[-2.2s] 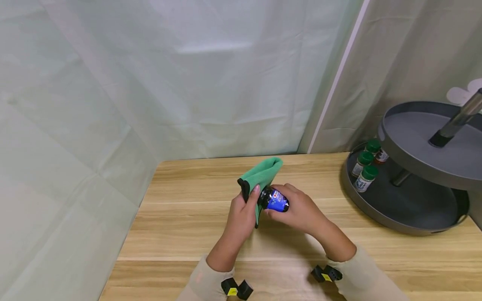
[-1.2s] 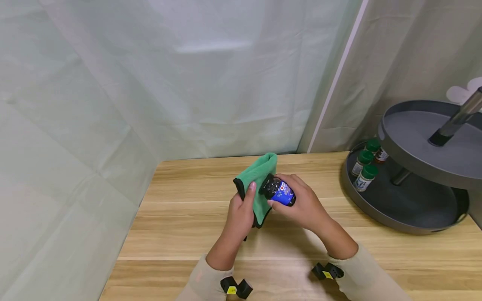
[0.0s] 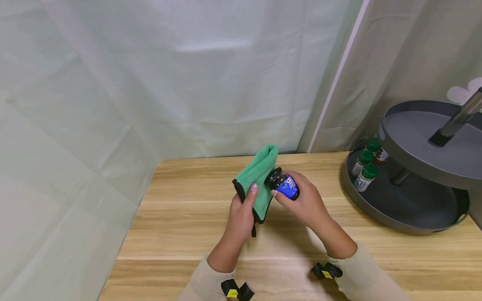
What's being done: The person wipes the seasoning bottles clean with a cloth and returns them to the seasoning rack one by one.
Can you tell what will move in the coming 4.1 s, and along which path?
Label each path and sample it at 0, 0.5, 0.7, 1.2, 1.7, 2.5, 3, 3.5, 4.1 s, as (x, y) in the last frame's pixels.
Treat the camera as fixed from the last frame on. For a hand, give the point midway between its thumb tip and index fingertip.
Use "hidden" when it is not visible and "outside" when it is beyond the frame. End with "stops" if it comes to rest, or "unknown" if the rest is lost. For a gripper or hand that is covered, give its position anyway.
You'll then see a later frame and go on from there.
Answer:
black jar with blue label: (284, 184) (277, 190) (276, 189) (284, 182) (279, 185) (275, 187) (276, 187) (269, 191) (280, 183)
left hand: (248, 181) (251, 182) (250, 181) (264, 192) (258, 191) (255, 187) (257, 190) (250, 183) (259, 188)
right hand: (269, 181) (265, 187) (264, 187) (272, 177) (266, 180) (267, 178) (265, 180) (259, 185) (271, 176)

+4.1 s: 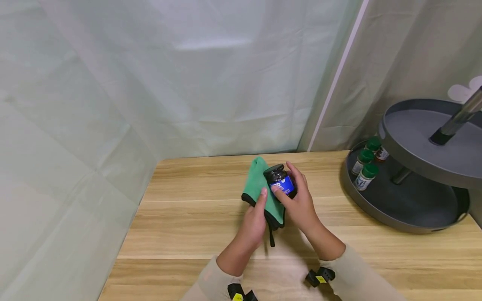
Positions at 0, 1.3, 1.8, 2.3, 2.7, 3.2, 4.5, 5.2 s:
green cloth with black trim: (259, 184) (251, 180) (256, 183) (245, 176) (247, 178) (257, 183) (247, 178) (248, 178)
black jar with blue label: (280, 182) (271, 186) (278, 183) (264, 190) (268, 187) (278, 182) (267, 186) (269, 187)
left hand: (259, 187) (252, 182) (256, 185) (245, 179) (249, 181) (256, 184) (246, 180) (248, 181)
right hand: (271, 175) (264, 182) (268, 179) (258, 185) (262, 182) (270, 176) (262, 182) (260, 184)

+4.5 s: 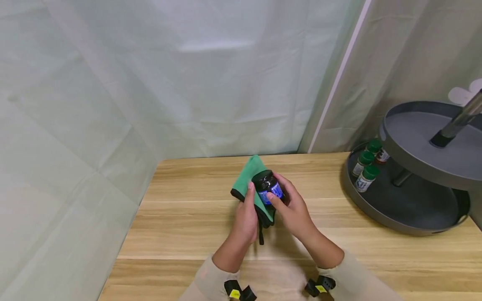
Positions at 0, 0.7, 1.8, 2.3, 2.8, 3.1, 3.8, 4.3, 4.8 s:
green cloth with black trim: (248, 179) (249, 179) (260, 190) (257, 189) (266, 192) (268, 195) (259, 191) (264, 193) (264, 198)
black jar with blue label: (268, 187) (270, 188) (279, 187) (279, 188) (291, 180) (291, 181) (282, 189) (290, 183) (284, 186)
right hand: (262, 183) (261, 185) (268, 187) (266, 186) (277, 179) (277, 179) (268, 187) (276, 182) (271, 186)

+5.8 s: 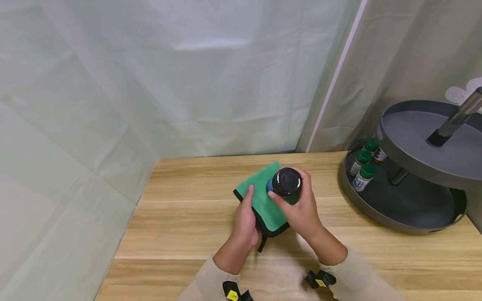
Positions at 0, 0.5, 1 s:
green cloth with black trim: (261, 196) (257, 192) (248, 187)
black jar with blue label: (285, 183) (280, 185) (312, 180)
left hand: (249, 184) (245, 182) (230, 182)
right hand: (271, 182) (266, 184) (298, 175)

